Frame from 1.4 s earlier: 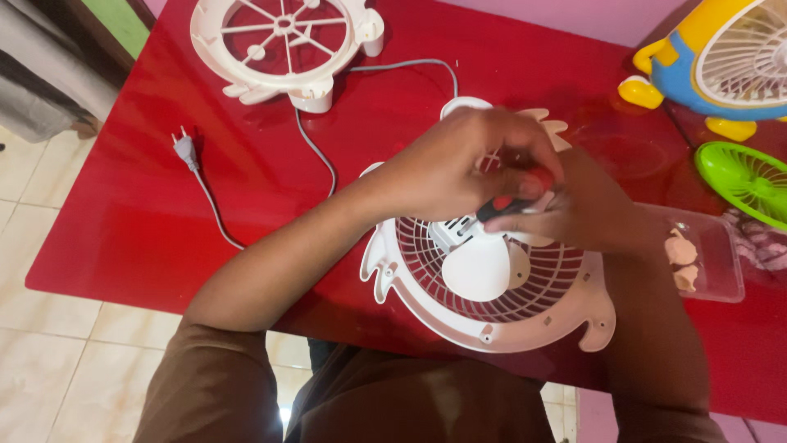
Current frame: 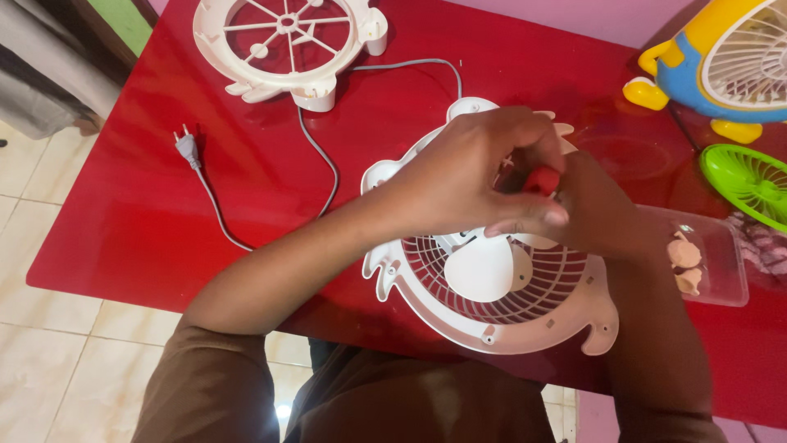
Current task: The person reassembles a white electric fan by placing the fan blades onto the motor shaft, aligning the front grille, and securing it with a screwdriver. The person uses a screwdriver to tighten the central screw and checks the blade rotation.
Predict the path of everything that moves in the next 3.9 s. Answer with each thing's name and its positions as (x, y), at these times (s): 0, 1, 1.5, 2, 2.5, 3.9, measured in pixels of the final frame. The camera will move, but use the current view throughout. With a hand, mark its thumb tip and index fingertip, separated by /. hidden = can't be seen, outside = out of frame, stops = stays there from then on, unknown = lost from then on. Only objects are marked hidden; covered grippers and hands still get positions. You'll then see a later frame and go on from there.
red and black screwdriver: (521, 187) (515, 188) (516, 189) (500, 205) (502, 201) (511, 181)
left hand: (550, 210)/(551, 174) (546, 206)/(533, 172) (542, 207)/(552, 180) (539, 198)/(553, 176) (532, 182)/(541, 168) (539, 194)/(517, 171)
right hand: (498, 239)/(505, 183) (490, 234)/(496, 183) (489, 238)/(495, 184) (488, 236)/(490, 197) (490, 234)/(493, 189) (478, 230)/(482, 182)

